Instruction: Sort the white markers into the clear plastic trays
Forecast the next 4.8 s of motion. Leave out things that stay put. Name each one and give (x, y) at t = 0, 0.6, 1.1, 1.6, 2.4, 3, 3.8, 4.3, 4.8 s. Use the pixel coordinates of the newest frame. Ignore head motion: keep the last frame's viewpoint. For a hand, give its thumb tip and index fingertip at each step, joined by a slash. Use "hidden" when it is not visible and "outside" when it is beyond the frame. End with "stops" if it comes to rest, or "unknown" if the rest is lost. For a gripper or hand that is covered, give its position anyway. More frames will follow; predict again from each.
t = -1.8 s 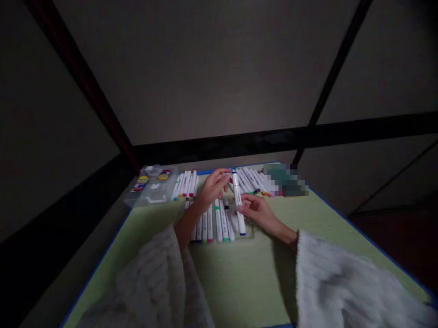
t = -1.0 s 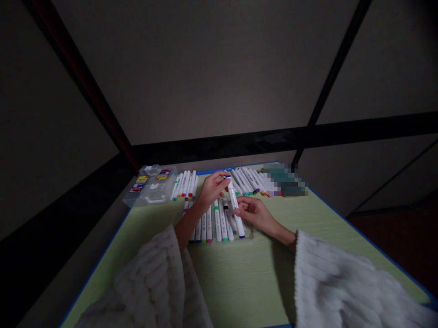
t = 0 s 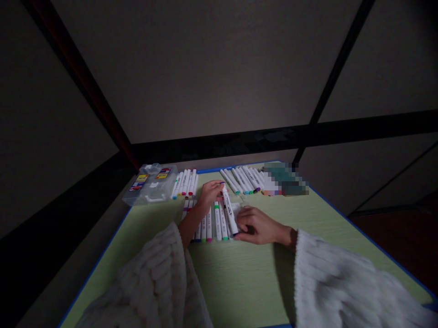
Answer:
white marker with blue cap: (229, 210) (228, 211) (230, 214) (231, 216) (234, 218) (234, 219) (233, 219) (233, 218) (228, 208)
left hand: (227, 183)/(225, 184) (225, 187)/(223, 185) (225, 189)/(226, 189) (226, 192)/(228, 192) (229, 194)/(228, 193) (230, 195)/(228, 193) (230, 195)/(229, 193) (227, 194)/(227, 193) (221, 186)/(221, 185)
right hand: (233, 238)/(248, 235) (233, 239)/(247, 237) (233, 241)/(244, 237) (233, 242)/(246, 237) (238, 246)/(229, 223) (237, 245)/(229, 225) (237, 244)/(228, 224) (235, 242)/(228, 226) (235, 232)/(227, 223)

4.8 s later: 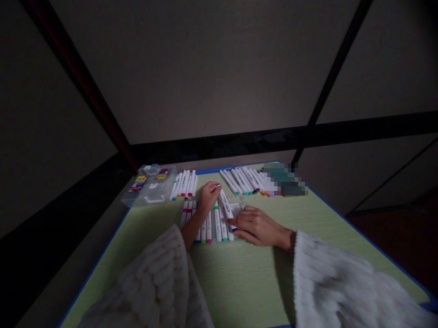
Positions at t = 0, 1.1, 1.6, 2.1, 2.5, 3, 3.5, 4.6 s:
white marker with blue cap: (227, 209) (225, 196) (227, 190) (231, 184) (235, 183) (239, 182) (243, 182) (244, 181)
left hand: (220, 187)/(220, 185) (213, 178)/(214, 176) (216, 178)/(215, 170) (226, 183)/(225, 173) (231, 187)/(228, 177) (232, 189)/(231, 182) (230, 194)/(232, 190) (232, 196)/(232, 194)
right hand: (235, 233)/(227, 224) (236, 223)/(229, 216) (237, 217)/(230, 210) (239, 211)/(232, 204) (240, 208)/(235, 202) (244, 202)/(240, 197) (248, 198)/(244, 193) (253, 197)/(251, 189)

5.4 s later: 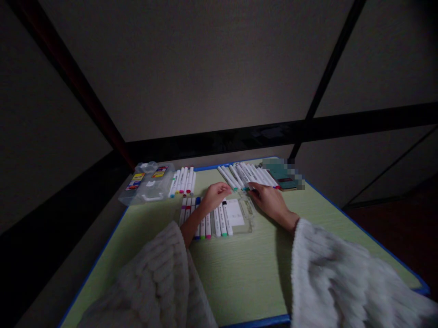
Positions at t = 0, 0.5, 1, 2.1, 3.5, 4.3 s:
left hand: (230, 192)/(231, 191) (231, 192)/(231, 191) (230, 194)/(231, 193) (227, 194)/(228, 193) (192, 188)/(192, 189) (200, 189)/(193, 191)
right hand: (251, 192)/(249, 186) (252, 192)/(250, 186) (251, 191)/(250, 185) (243, 200)/(248, 207) stops

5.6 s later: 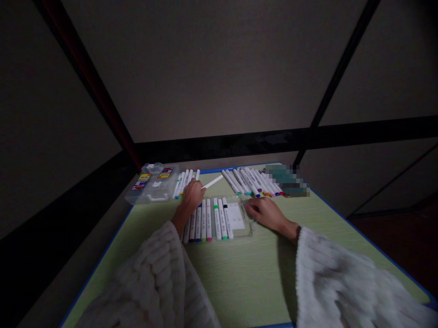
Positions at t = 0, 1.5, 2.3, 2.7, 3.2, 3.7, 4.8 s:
all-white marker: (211, 183) (246, 186) (249, 193) (247, 197) (242, 206) (241, 210) (231, 207)
left hand: (204, 188)/(202, 189) (237, 193)/(234, 201) (241, 204)/(240, 210) (240, 194)/(241, 198) (239, 184)/(244, 179) (241, 187)/(245, 184) (232, 187)/(231, 186)
right hand: (247, 206)/(252, 213) (249, 190)/(248, 192) (248, 190)/(250, 197) (246, 193)/(248, 201) (240, 203)/(245, 209) (238, 206)/(244, 210) (237, 212)/(243, 217)

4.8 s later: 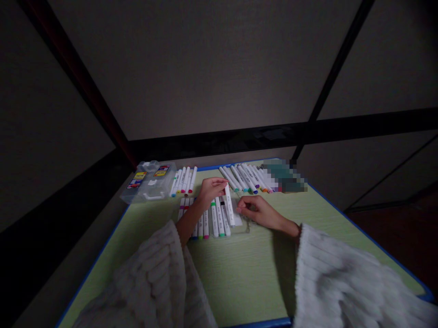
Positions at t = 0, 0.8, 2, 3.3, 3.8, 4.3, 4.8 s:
all-white marker: (229, 204) (231, 209) (231, 213) stops
left hand: (230, 184)/(229, 183) (232, 188)/(231, 187) (226, 193)/(230, 193) (225, 198)/(228, 196) stops
right hand: (236, 209)/(242, 214) (236, 213)/(241, 217) (237, 213)/(231, 210) (238, 214)/(227, 213) stops

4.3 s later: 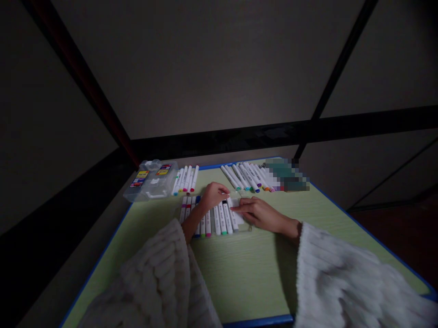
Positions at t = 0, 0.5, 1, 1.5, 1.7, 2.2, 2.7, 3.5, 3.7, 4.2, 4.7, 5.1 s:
left hand: (227, 196)/(230, 194) (227, 196)/(230, 195) (227, 197)/(230, 195) (226, 194)/(230, 194) (226, 193)/(230, 194) (226, 193)/(229, 194) (225, 193)/(228, 193) (220, 190)/(223, 191) (220, 190)/(224, 191) (213, 182)/(216, 182) (192, 182)/(195, 183) (195, 188)/(192, 187)
right hand: (240, 213)/(229, 213) (242, 214)/(229, 213) (242, 214)/(229, 212) (241, 214)/(229, 213) (241, 214)/(230, 213) (244, 205)/(240, 208) (243, 209)/(241, 211) (243, 206)/(236, 205) stops

